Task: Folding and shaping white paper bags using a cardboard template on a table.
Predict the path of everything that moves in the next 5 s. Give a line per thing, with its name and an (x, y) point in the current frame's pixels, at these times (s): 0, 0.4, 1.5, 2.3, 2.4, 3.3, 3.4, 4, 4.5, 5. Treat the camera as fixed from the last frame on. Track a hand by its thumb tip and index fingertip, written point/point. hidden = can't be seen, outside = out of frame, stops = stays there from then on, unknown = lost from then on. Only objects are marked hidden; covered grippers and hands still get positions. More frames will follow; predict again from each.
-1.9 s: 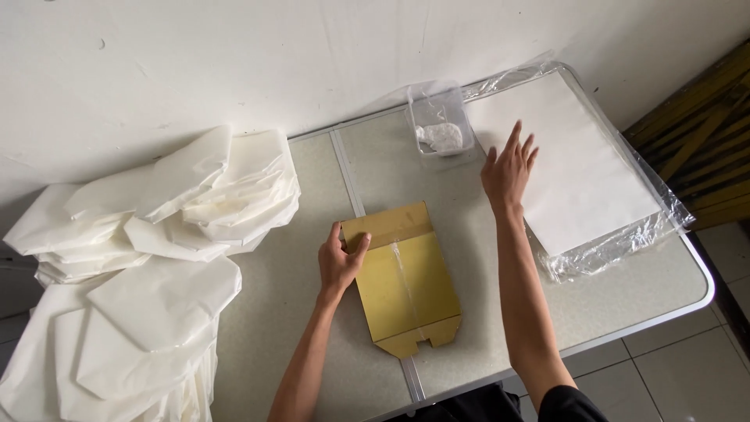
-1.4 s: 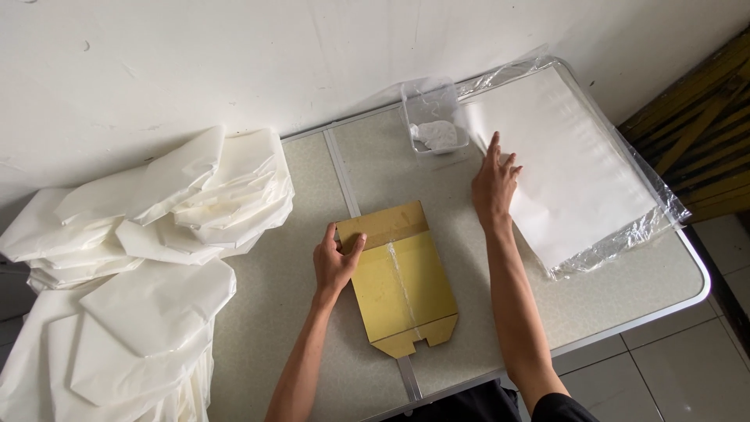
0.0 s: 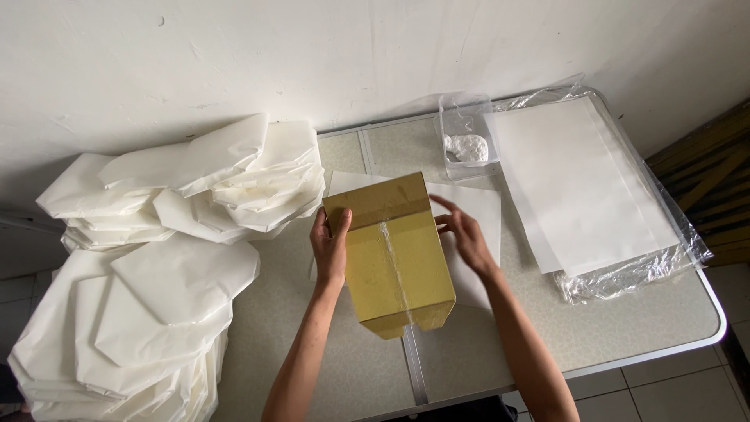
yellow cardboard template: (391, 254) (404, 232) (398, 232) (397, 227) (396, 227) (399, 226) (398, 226) stops
white paper sheet: (451, 238) (423, 249) (423, 249) (423, 249) (423, 249) (419, 253) (419, 253) (409, 261) stops
left hand: (348, 211)/(344, 210) (358, 222)/(365, 212) (370, 229)/(354, 215) (374, 230)/(353, 214) (374, 230)/(352, 214) (362, 225)/(353, 218) (361, 227)/(352, 219) (358, 230)/(353, 218) (370, 278)/(352, 219) (381, 280)/(353, 210)
right hand: (454, 208)/(432, 194) (445, 220)/(447, 189) (434, 224)/(439, 197) (436, 223)/(451, 185) (436, 222)/(451, 185) (461, 221)/(483, 187) (455, 224)/(477, 184) (425, 229)/(411, 209) (415, 232)/(414, 205) (416, 233)/(415, 203)

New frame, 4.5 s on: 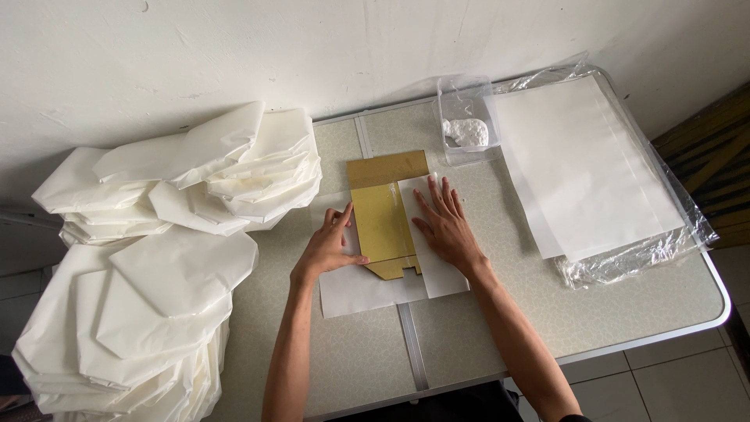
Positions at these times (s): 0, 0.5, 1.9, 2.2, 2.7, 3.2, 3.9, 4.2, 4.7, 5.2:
left hand: (368, 265)/(349, 207) (379, 268)/(350, 197) (371, 218)/(353, 201) (404, 215)/(402, 193) (413, 185)/(412, 154) (422, 191)/(417, 156) (390, 221)/(375, 194) (388, 235)/(372, 205) (388, 232)/(372, 205) unknown
right hand: (413, 219)/(412, 192) (414, 220)/(412, 189) (407, 224)/(412, 188) (404, 223)/(407, 189) (406, 224)/(414, 187) (415, 253)/(417, 214) (420, 283)/(420, 234) (432, 232)/(433, 187) (419, 209)/(406, 184) (418, 200)/(416, 158)

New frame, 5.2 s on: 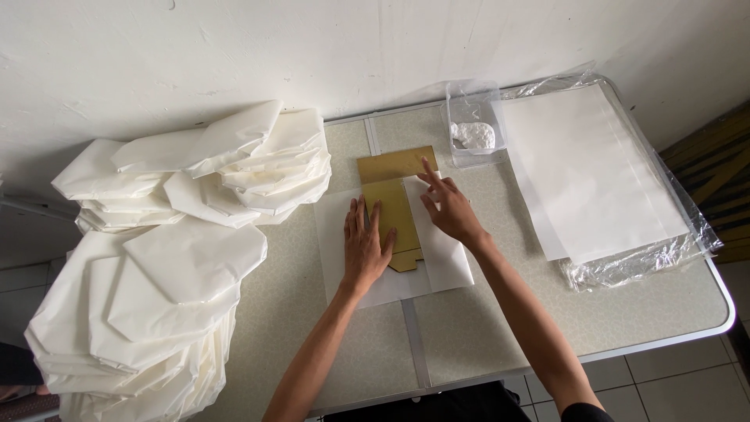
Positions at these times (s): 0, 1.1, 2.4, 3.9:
right hand: (425, 199)/(424, 157) (459, 146)/(470, 128) (413, 197)/(408, 185) (424, 195)/(409, 192)

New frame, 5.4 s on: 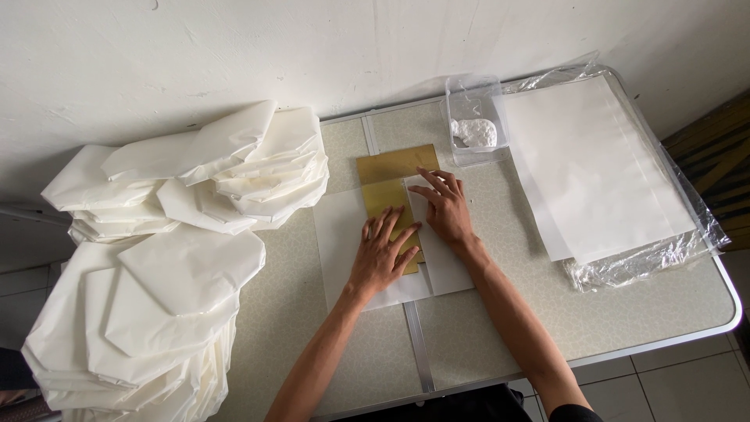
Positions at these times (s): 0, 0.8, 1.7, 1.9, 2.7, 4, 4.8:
right hand: (434, 192)/(410, 192) (411, 196)/(404, 182) (417, 195)/(417, 207) (425, 199)/(416, 212) (450, 160)/(466, 132) (425, 206)/(404, 196) (435, 203)/(409, 194)

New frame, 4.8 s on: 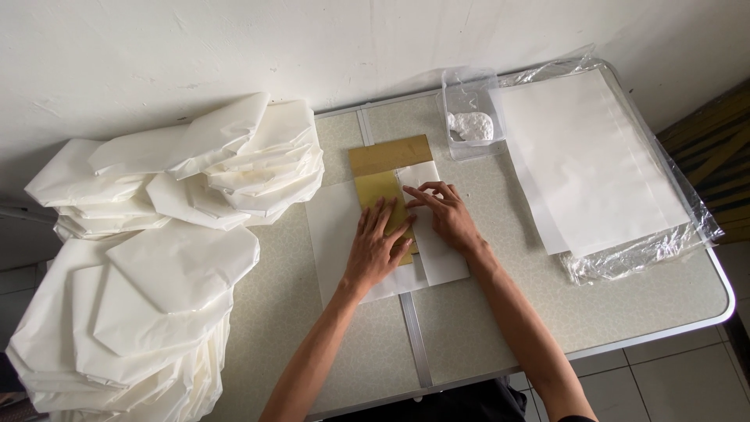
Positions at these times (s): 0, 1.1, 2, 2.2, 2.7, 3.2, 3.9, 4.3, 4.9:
right hand: (431, 197)/(404, 188) (434, 199)/(408, 208) (431, 194)/(407, 194) (433, 200)/(402, 173) (434, 198)/(409, 168) (431, 205)/(411, 166) (436, 204)/(420, 166) (435, 185)/(433, 165) (448, 149)/(469, 135)

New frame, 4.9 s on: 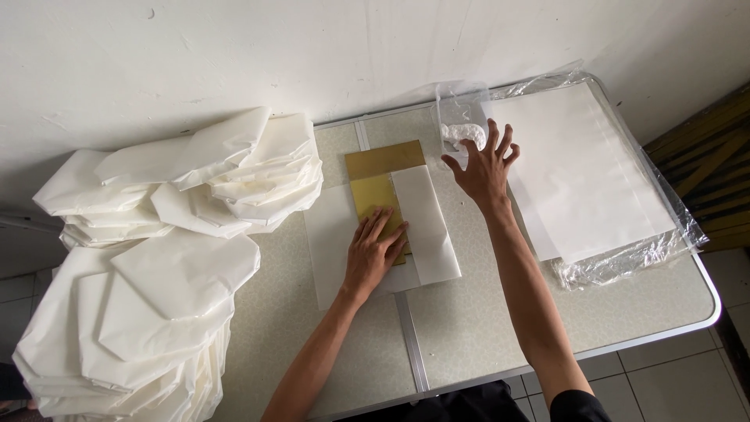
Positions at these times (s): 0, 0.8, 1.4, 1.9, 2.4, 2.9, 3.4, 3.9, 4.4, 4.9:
left hand: (404, 240)/(407, 224) (403, 239)/(410, 227) (403, 240)/(410, 227) (402, 240)/(409, 228) (395, 237)/(399, 233) (395, 237)/(399, 234) (395, 237)/(399, 233) (412, 252)/(400, 222) (411, 249)/(404, 219) (417, 257)/(417, 230)
right hand: (444, 159)/(463, 146) (416, 215)/(405, 210) (419, 216)/(402, 212) (428, 211)/(405, 211) (435, 211)/(405, 216) (437, 215)/(406, 222) (437, 219)/(406, 227) (435, 210)/(411, 210) (457, 158)/(456, 139) (459, 165)/(466, 144)

